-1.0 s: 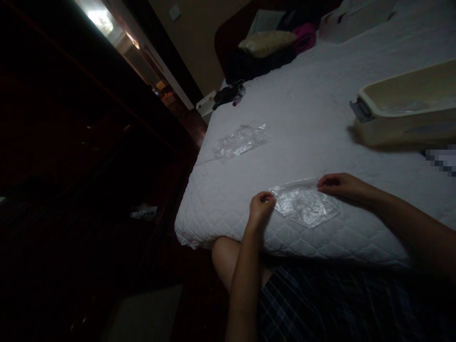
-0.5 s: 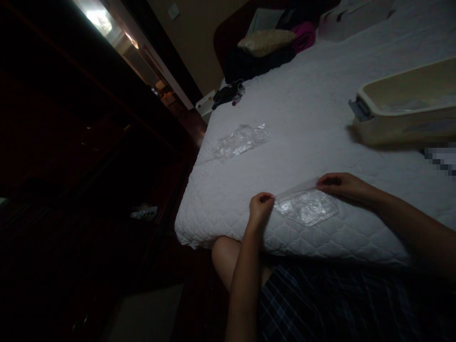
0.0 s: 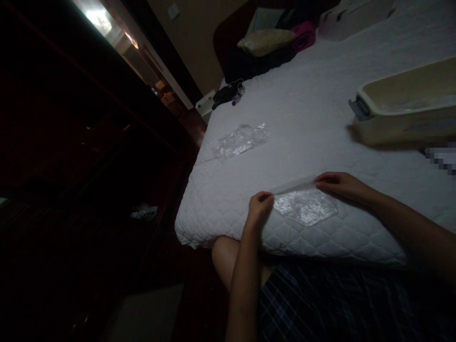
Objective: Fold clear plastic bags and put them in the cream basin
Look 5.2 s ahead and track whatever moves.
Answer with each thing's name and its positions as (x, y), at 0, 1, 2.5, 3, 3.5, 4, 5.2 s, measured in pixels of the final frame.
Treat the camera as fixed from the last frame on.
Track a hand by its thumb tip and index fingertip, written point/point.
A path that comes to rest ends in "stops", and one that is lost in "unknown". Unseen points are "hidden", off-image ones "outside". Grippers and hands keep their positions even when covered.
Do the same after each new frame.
clear plastic bag: (304, 202) (303, 202) (297, 206) (292, 206) (293, 202) (290, 204) (293, 200)
left hand: (275, 196)/(273, 195) (276, 194)/(272, 194) (275, 197)/(276, 193) (274, 198)/(277, 196) (276, 198)/(278, 191) (286, 217)/(284, 203) (287, 217)/(284, 201)
right hand: (315, 186)/(315, 184) (313, 187)/(314, 184) (297, 191)/(290, 189) (294, 194)/(287, 191) (294, 217)/(289, 204) (296, 215)/(290, 202) (298, 210)/(289, 190)

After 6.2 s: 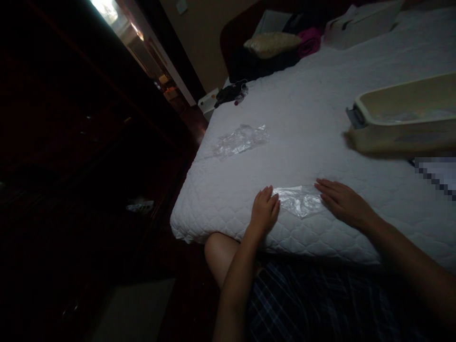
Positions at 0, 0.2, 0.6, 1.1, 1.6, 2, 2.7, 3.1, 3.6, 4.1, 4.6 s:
left hand: (279, 202)/(279, 196) (278, 203)/(279, 197) (274, 198)/(271, 194) (276, 197)/(274, 203) (283, 190)/(276, 196) (286, 192)/(277, 198) (288, 195)/(278, 198) (288, 196)/(282, 196) (285, 198)/(282, 196) stops
right hand: (321, 197)/(310, 182) (321, 196)/(312, 185) (334, 185)/(336, 182) (319, 189)/(324, 194) (320, 188)/(322, 194) (319, 192)/(324, 193) (320, 195)/(320, 192) stops

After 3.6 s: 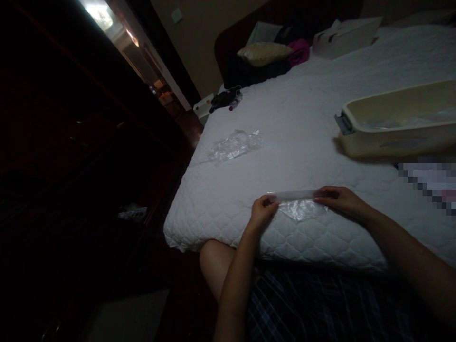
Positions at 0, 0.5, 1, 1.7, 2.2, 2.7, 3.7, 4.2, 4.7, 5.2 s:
clear plastic bag: (297, 204) (298, 206) (298, 206) (300, 206) (299, 206) (297, 207) (295, 209) (295, 209) (312, 206) (296, 212)
left hand: (280, 203)/(277, 201) (278, 206)/(279, 203) (278, 206)/(277, 197) (273, 211)/(281, 204) (273, 210)/(281, 205) (274, 210)/(281, 205) (272, 217)/(281, 206) (288, 229)/(288, 214) stops
right hand: (313, 200)/(314, 198) (313, 200)/(314, 199) (315, 201)/(314, 199) (319, 201)/(313, 191) (310, 202)/(311, 182) (307, 207)/(303, 191) (309, 220)/(296, 218) (310, 220)/(299, 214) (282, 226)/(280, 205) (297, 230)/(292, 207)

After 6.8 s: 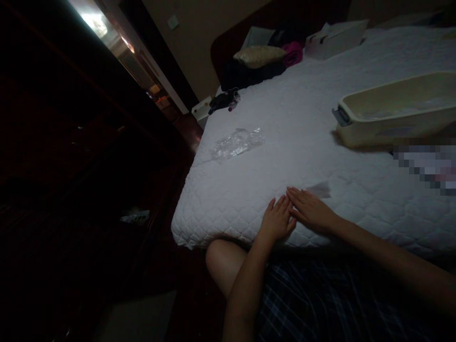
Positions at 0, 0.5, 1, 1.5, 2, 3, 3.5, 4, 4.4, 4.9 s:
clear plastic bag: (315, 192) (305, 195) (308, 191) (308, 188) (307, 192) (308, 200) (306, 204) (307, 206) (306, 205) (305, 192)
left hand: (295, 218)/(292, 201) (296, 218)/(292, 202) (297, 217)/(292, 200) (298, 216)/(294, 199) (287, 210)/(291, 201) (300, 216)/(307, 210) (298, 211)/(301, 205) (297, 207)/(300, 201) (298, 206)/(299, 202) (299, 201)/(300, 203)
right hand: (288, 210)/(282, 191) (323, 200)/(318, 180) (329, 195)/(331, 173) (324, 205)/(306, 198) (321, 203)/(310, 198) (322, 205)/(309, 202) (322, 208)/(307, 203) (321, 207)/(309, 205) (320, 207)/(308, 203) (313, 199)/(311, 201)

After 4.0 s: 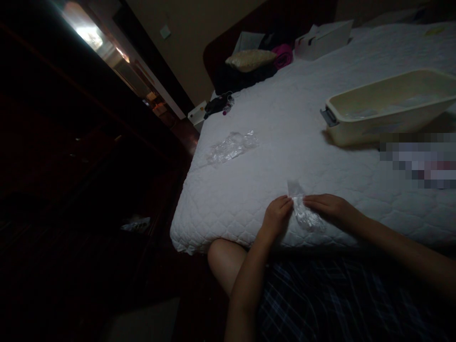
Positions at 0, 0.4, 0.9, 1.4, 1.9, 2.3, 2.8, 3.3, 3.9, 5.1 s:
clear plastic bag: (301, 207) (300, 206) (299, 193) (297, 193) (296, 192) (297, 194) (292, 192) (295, 192) (295, 192) (301, 193)
left hand: (292, 209)/(295, 202) (293, 207)/(294, 203) (293, 202)/(295, 204) (292, 198)/(294, 204) (291, 199)/(291, 202) (290, 199)/(290, 201) (290, 198)/(290, 201) (289, 199)/(291, 204) (294, 203)/(295, 194) (305, 208)/(297, 195)
right hand: (315, 207)/(303, 206) (314, 207)/(302, 204) (306, 199)/(305, 202) (304, 194)/(304, 195) (303, 194)/(306, 193) (308, 199)/(306, 193) (304, 206)/(293, 198) (303, 204)/(292, 197) (304, 202)/(296, 191) (315, 189)/(312, 183)

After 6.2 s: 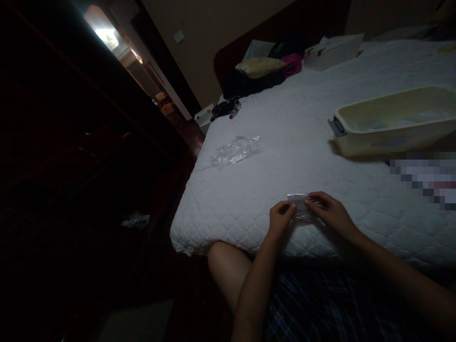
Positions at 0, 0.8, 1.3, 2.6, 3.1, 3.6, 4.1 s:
left hand: (297, 204)/(295, 204) (293, 203)/(290, 201) (293, 203)/(291, 202) (299, 205)/(296, 206) (301, 208)/(296, 207) stops
right hand: (305, 201)/(306, 199) (309, 206)/(307, 202) (315, 212)/(308, 200) (299, 213)/(302, 197) (301, 205)/(301, 202) (309, 197)/(310, 201) (307, 202)/(306, 204)

